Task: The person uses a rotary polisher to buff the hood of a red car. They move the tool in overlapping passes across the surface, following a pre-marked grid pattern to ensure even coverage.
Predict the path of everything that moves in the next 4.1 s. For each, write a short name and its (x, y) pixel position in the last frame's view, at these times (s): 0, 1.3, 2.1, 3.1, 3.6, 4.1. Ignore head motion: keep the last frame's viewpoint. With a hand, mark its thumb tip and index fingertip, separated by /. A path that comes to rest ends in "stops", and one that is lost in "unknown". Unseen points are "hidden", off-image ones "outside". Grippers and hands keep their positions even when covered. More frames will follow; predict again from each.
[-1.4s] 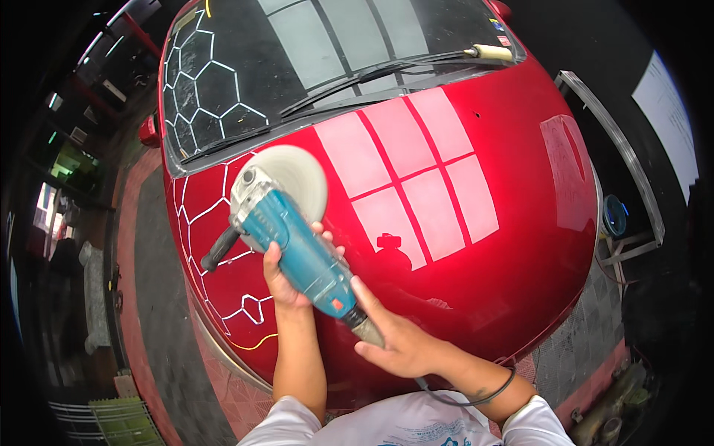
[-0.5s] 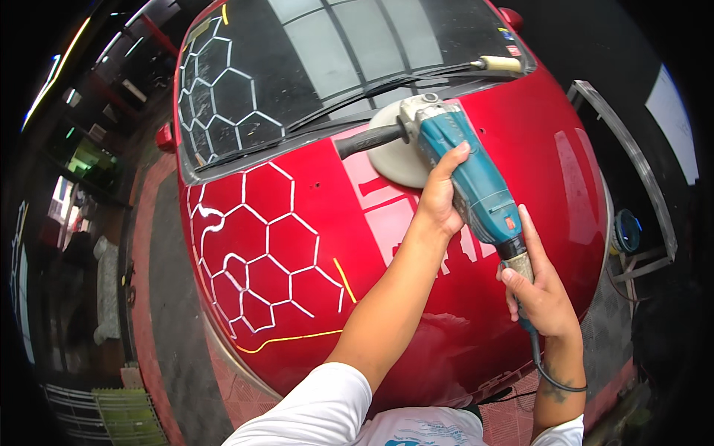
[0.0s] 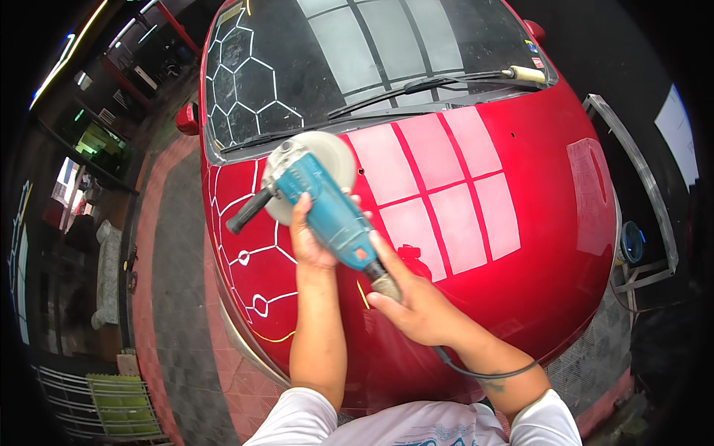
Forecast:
teal rotary polisher with white buffing pad: (316, 195) (401, 251) (448, 229) (319, 313) (528, 298) (313, 309)
left hand: (298, 197)/(339, 186) (415, 274)/(435, 251) (456, 243)/(467, 230) (316, 333)/(348, 296) (537, 329)/(538, 311) (318, 325)/(353, 298)
right hand: (374, 300)/(379, 232) (446, 369)/(472, 316) (466, 352)/(499, 301) (388, 393)/(399, 342) (512, 391)/(526, 367) (381, 385)/(398, 338)

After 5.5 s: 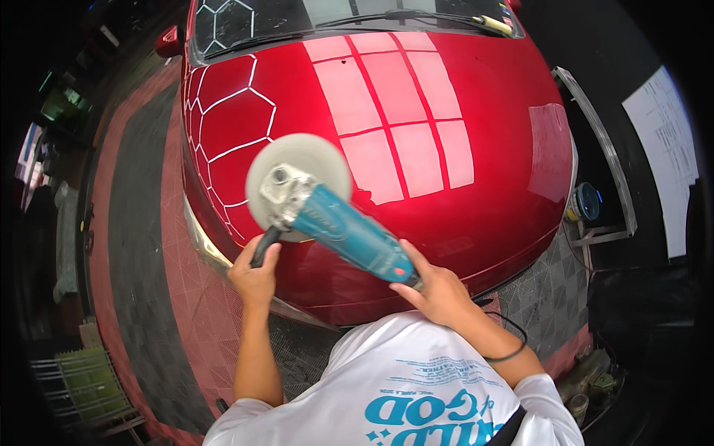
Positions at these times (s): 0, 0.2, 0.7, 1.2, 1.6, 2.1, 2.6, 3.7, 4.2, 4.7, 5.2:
teal rotary polisher with white buffing pad: (322, 214) (305, 200) (496, 214) (350, 244) (362, 195) (492, 190) (369, 212) (488, 251) (311, 214) (519, 206) (500, 191)
left hand: (277, 242)/(262, 233) (262, 230)/(248, 222) (455, 213)/(441, 192) (307, 275)/(291, 260) (310, 221)/(296, 206) (451, 177)/(436, 160) (308, 234)/(291, 218) (451, 253)/(444, 239) (264, 234)/(259, 223) (491, 191)/(485, 174) (469, 177)/(462, 160)
right hand: (397, 289)/(409, 241) (385, 274)/(398, 227) (499, 296)/(512, 277) (418, 309)/(433, 261) (430, 277)/(442, 233) (505, 273)/(513, 254) (428, 296)/(439, 254) (493, 323)/(501, 301) (390, 290)/(396, 244) (519, 290)/(538, 268) (510, 279)/(527, 252)

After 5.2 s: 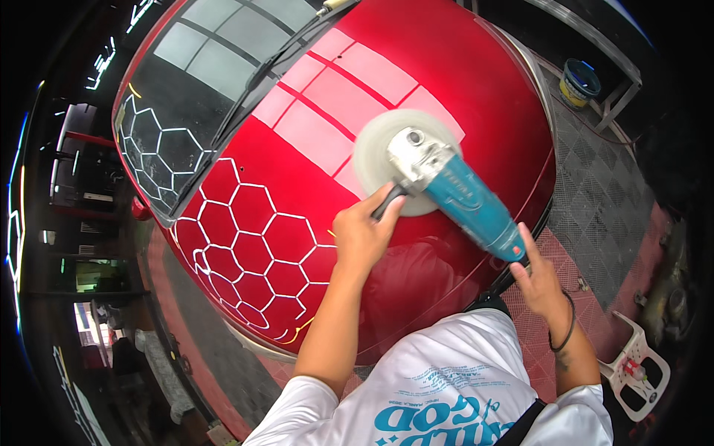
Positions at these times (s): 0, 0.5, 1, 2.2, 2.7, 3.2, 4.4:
teal rotary polisher with white buffing pad: (448, 184) (340, 270) (257, 270) (241, 264) (372, 200) (350, 245) (362, 69)
left hand: (401, 199)/(388, 183) (306, 299)/(296, 286) (247, 293)/(239, 287) (236, 289)/(230, 285) (335, 234)/(324, 220) (320, 278)/(308, 266) (332, 79)/(326, 75)
right hand: (514, 266)/(523, 223) (425, 328)/(420, 285) (335, 305)/(314, 271) (310, 290)/(288, 261) (459, 261)/(466, 230) (425, 304)/(434, 266) (438, 124)/(444, 89)

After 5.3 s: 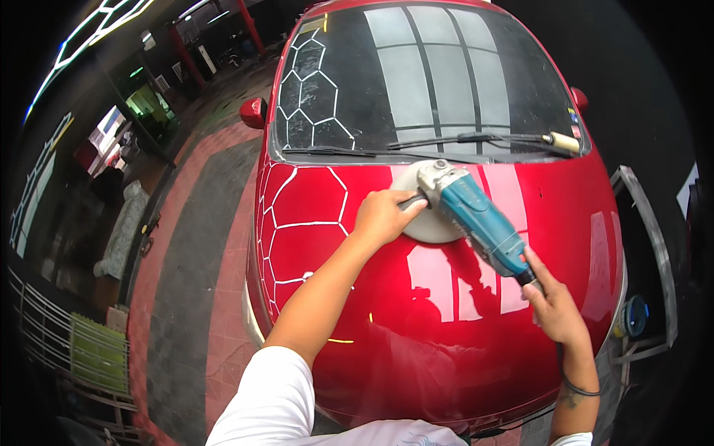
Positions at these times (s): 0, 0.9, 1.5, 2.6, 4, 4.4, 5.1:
teal rotary polisher with white buffing pad: (460, 203) (348, 194) (496, 219) (413, 205) (341, 243) (458, 206) (354, 210)
left hand: (424, 204)/(412, 196) (319, 203)/(311, 195) (465, 216)/(452, 203) (378, 209)/(369, 201) (309, 257)/(300, 246) (425, 212)/(411, 199) (318, 221)/(310, 213)
right hand: (526, 290)/(528, 248) (413, 271)/(409, 229) (539, 319)/(551, 281) (478, 290)/(481, 250) (402, 294)/(420, 279) (522, 263)/(512, 269) (410, 258)/(422, 252)

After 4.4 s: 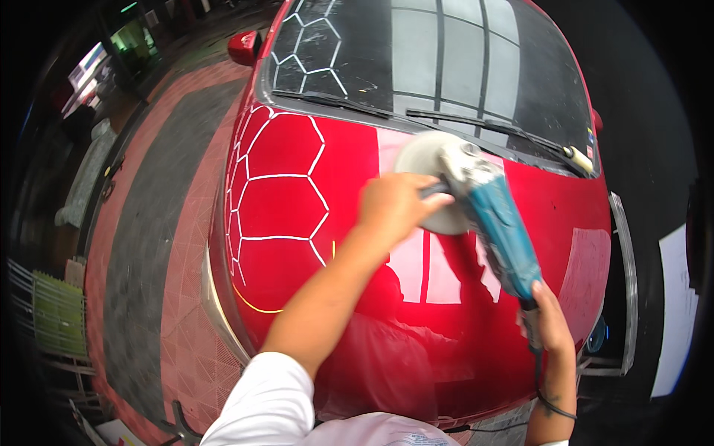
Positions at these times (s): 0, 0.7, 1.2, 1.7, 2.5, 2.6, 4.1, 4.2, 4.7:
teal rotary polisher with white buffing pad: (483, 203) (361, 182) (422, 201) (471, 248) (464, 213) (460, 203) (425, 332) (450, 333) (543, 319)
left hand: (447, 202)/(429, 182) (310, 188)/(300, 175) (372, 195)/(359, 178) (423, 259)/(407, 236) (416, 226)/(399, 204) (411, 213)/(395, 191) (382, 341)/(379, 314) (397, 336)/(399, 309) (384, 177)/(367, 152)
right hand: (537, 282)/(518, 281) (431, 259)/(432, 246) (455, 319)/(476, 270) (529, 327)/(516, 307) (543, 273)/(524, 291) (539, 261)/(522, 281) (454, 433)/(468, 384) (456, 431)/(471, 386) (490, 413)/(495, 406)

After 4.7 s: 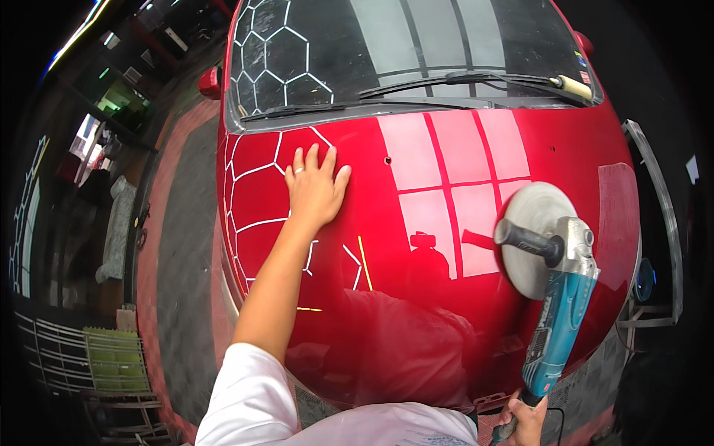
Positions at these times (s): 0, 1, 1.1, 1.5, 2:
teal rotary polisher with white buffing pad: (564, 284) (570, 277) (570, 277) (565, 289) (418, 426)
left hand: (350, 168)/(331, 148) (378, 161)/(350, 131) (378, 169)/(351, 143) (461, 351)/(462, 350) outside/(460, 435)
right hand: (510, 401)/(518, 390) (518, 391)/(520, 389) (519, 389)/(521, 385) (513, 409)/(532, 385) outside

